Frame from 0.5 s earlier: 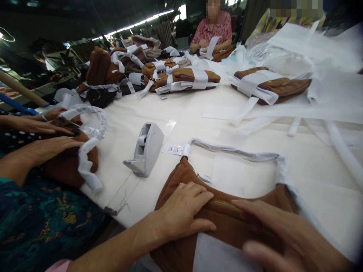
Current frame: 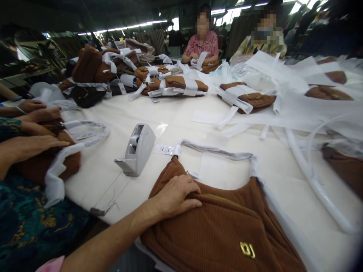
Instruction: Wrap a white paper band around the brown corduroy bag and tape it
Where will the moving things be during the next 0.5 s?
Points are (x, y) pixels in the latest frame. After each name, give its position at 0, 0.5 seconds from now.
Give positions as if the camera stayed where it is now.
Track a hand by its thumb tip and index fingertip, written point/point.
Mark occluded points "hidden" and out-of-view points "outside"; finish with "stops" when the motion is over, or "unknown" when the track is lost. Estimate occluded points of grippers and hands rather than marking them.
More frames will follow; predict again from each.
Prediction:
brown corduroy bag: (221, 227) (206, 222)
left hand: (202, 205)/(200, 197) (175, 173)/(173, 163)

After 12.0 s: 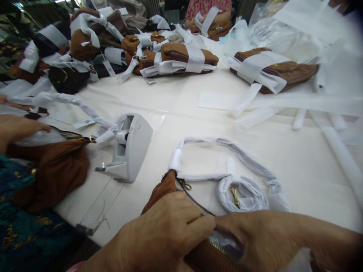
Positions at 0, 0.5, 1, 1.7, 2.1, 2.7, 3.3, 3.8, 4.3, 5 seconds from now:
brown corduroy bag: (199, 246) (192, 236) (187, 238) (194, 255) (199, 258) (216, 259) outside (223, 268) outside outside
coiled white-wrapped shoulder strap: (241, 195) (241, 195) (241, 195) (223, 223) (228, 232) (238, 240) (237, 248) (234, 246) (223, 247) (214, 244)
clear plastic stuffing: (227, 243) (241, 260) (236, 249) outside stops
left hand: outside/(210, 232) (197, 271)/(192, 258) outside outside outside/(229, 271) (228, 270)/(218, 255) outside outside outside outside
right hand: outside/(222, 259) (222, 236)/(223, 269) (247, 232)/(236, 242) (244, 255)/(241, 253) (252, 269)/(240, 256) (268, 268)/(237, 222) (242, 241)/(239, 240) (234, 229)/(238, 238) (235, 268)/(213, 233) (226, 264)/(207, 224)

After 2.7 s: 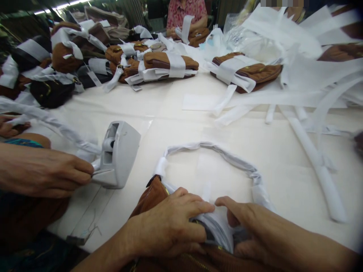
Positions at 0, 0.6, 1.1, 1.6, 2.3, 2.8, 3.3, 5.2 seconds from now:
brown corduroy bag: (196, 246) (216, 256) (199, 251) (192, 261) (181, 258) (191, 257) (199, 256) (211, 231)
coiled white-wrapped shoulder strap: (216, 227) (219, 235) (212, 233) (203, 235) (196, 234) (197, 239) hidden hidden
left hand: (202, 251)/(196, 241) outside outside/(195, 261) outside outside unknown
right hand: (241, 247)/(216, 212) (221, 228)/(220, 228) (210, 217)/(215, 225) (212, 250)/(195, 224) (205, 249)/(190, 218) (210, 263)/(192, 239) unknown

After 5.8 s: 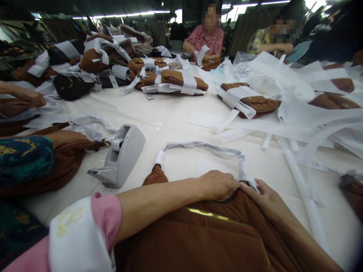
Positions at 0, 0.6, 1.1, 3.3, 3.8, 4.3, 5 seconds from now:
brown corduroy bag: (216, 234) (195, 240) (199, 248) (219, 235) (215, 207) stops
left hand: (233, 190)/(233, 191) (186, 201)/(185, 199) (155, 170)/(159, 170) outside (190, 206)/(197, 198) unknown
right hand: (243, 183)/(244, 184) (197, 213)/(202, 207) (195, 221)/(202, 219) outside (229, 145)/(231, 148) (217, 132)/(217, 132) (223, 147)/(223, 131)

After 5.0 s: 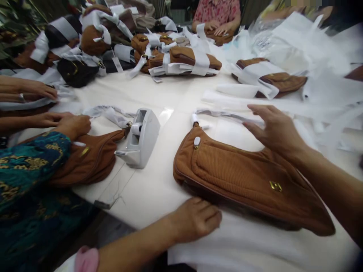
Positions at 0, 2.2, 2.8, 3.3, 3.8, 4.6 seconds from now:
brown corduroy bag: (244, 181) (244, 181) (244, 181) (244, 181) (244, 176) (245, 163)
folded white padding sheet: (250, 238) (207, 255) (209, 259) (215, 255) (228, 216) (279, 213)
left hand: (218, 222)/(220, 215) (193, 242)/(186, 218) (199, 250)/(195, 224) outside (232, 219)/(232, 216) (232, 188)/(239, 181)

